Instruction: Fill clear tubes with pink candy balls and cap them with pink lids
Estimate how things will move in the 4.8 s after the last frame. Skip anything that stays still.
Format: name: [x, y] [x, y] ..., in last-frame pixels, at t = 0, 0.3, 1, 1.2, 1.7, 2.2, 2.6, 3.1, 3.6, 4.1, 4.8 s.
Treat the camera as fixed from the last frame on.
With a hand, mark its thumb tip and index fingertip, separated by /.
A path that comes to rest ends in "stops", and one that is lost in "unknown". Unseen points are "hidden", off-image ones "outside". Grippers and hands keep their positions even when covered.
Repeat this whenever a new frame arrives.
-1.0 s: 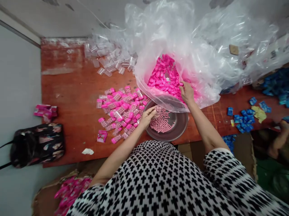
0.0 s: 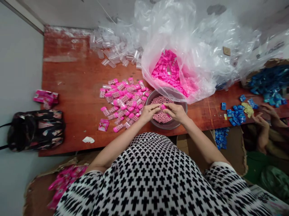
clear candy tube: [159, 108] [157, 103] [157, 102] [156, 103] [155, 102] [143, 97] [138, 94] hidden hidden hidden hidden
pink lid: [163, 107] [164, 104] [162, 102] [160, 103] [159, 101] [147, 96] [141, 90] hidden hidden hidden hidden
clear candy tube: hidden hidden hidden hidden hidden hidden [189, 108] [191, 112] [172, 112] [173, 109] [155, 108]
left hand: [162, 109]/[162, 106] [158, 105]/[159, 101] [158, 105]/[161, 102] [157, 105]/[160, 102] [155, 101]/[157, 100] [142, 97]/[143, 95] [141, 100]/[141, 96] [156, 110]/[157, 107] [169, 109]/[168, 108] [156, 110]/[155, 108] [152, 110]/[153, 105]
right hand: [164, 111]/[162, 107] [171, 109]/[168, 104] [164, 103]/[161, 101] [162, 103]/[161, 102] [160, 97]/[158, 99] [157, 91]/[153, 96] [191, 103]/[188, 105] [189, 112]/[191, 109] [169, 115]/[171, 108] [176, 106]/[174, 105] [155, 112]/[156, 106]

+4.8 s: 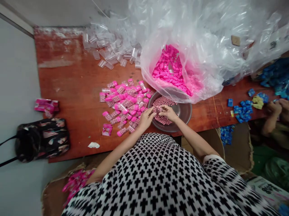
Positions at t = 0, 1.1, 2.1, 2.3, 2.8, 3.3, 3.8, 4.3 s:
clear candy tube: [158, 110] [164, 112] [154, 102] [153, 98] [162, 94] [166, 105] [163, 107] [163, 110]
pink lid: hidden hidden hidden [170, 63] [170, 92] [170, 101] [167, 106] [165, 109]
left hand: [156, 114]/[156, 108] [163, 113]/[164, 110] [155, 102]/[156, 100] [153, 99]/[154, 97] [161, 96]/[163, 92] [166, 108]/[168, 104] [163, 109]/[166, 105] [164, 111]/[167, 109]
right hand: [159, 115]/[159, 108] [165, 116]/[166, 113] [169, 63]/[170, 60] [170, 64]/[170, 62] [172, 93]/[171, 86] [171, 100]/[169, 94] [167, 109]/[165, 104] [167, 112]/[164, 111]

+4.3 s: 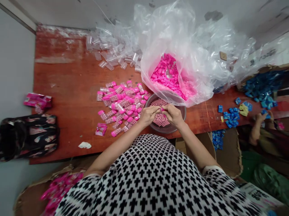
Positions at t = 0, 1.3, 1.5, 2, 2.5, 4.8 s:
clear candy tube: [159, 110] [157, 115] [156, 113] [157, 114] [158, 118] hidden
pink lid: [162, 109] [160, 114] [160, 113] [164, 113] [162, 118] hidden
left hand: [161, 111]/[163, 109] [159, 115]/[162, 115] [159, 114]/[160, 110] [159, 115]/[161, 110] [159, 118]/[162, 116] [203, 21]/[198, 17]
right hand: [164, 111]/[161, 111] [161, 116]/[156, 112] [163, 115]/[159, 109] [171, 113]/[168, 112] [161, 114]/[159, 115] [200, 27]/[201, 23]

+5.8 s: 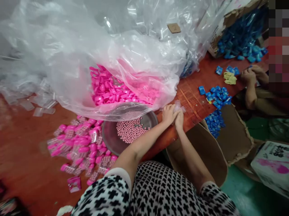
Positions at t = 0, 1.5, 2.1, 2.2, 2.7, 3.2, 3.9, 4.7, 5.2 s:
bunch of empty clear tubes: [178, 108] [170, 119] stops
clear candy tube: hidden hidden [119, 161] [115, 161] [124, 145] [142, 124] [118, 148] [118, 150] [102, 146]
left hand: [179, 111]/[176, 105] [120, 174]/[122, 164] [117, 165]/[121, 163] [111, 165]/[115, 166] [102, 181]/[104, 164] [100, 182]/[105, 173] [111, 159]/[111, 148] [115, 153]/[120, 143] [99, 151]/[108, 139]
right hand: [180, 112]/[178, 107] [172, 117]/[176, 114] [122, 172]/[120, 155] [117, 171]/[112, 158] [129, 147]/[119, 144] [143, 127]/[145, 126] [121, 153]/[118, 144] [117, 157]/[119, 152] [117, 107]/[118, 107]

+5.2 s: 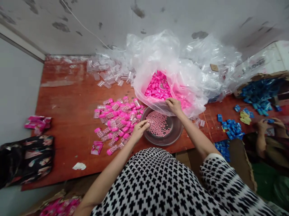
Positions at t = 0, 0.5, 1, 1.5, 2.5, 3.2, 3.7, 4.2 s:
clear candy tube: [149, 122] [146, 121] [145, 121] [144, 114] [157, 126] [156, 128] [155, 130] [153, 129]
pink lid: hidden hidden [162, 83] [162, 82] [160, 124] [160, 127] [161, 129] [158, 129]
left hand: [150, 124]/[151, 121] [147, 122]/[148, 120] [145, 121]/[147, 119] [144, 115]/[146, 113] [157, 128]/[159, 123] [158, 129]/[159, 126] [156, 131]/[158, 127] [154, 131]/[156, 127]
right hand: [166, 102]/[164, 103] [153, 86]/[154, 84] [160, 84]/[160, 86] [160, 82]/[162, 82] [159, 129]/[161, 125] [158, 132]/[160, 129] [165, 128]/[163, 125] [156, 124]/[153, 127]

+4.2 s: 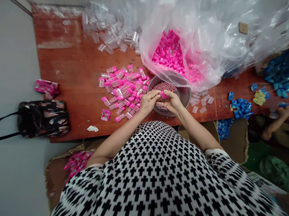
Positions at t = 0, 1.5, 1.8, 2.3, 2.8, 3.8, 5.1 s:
clear candy tube: hidden [203, 111] [203, 110] [175, 97] [157, 96] [166, 93] [162, 95]
left hand: [160, 96]/[162, 93] [163, 107]/[165, 103] [161, 108]/[162, 105] [156, 109]/[158, 106] [148, 110]/[150, 107] [163, 96]/[163, 92] [161, 98]/[162, 94]
right hand: [162, 89]/[158, 93] [193, 111]/[199, 111] [196, 111]/[197, 110] [177, 97]/[176, 97] [157, 98]/[157, 97] [171, 92]/[168, 91] [169, 88]/[166, 87]

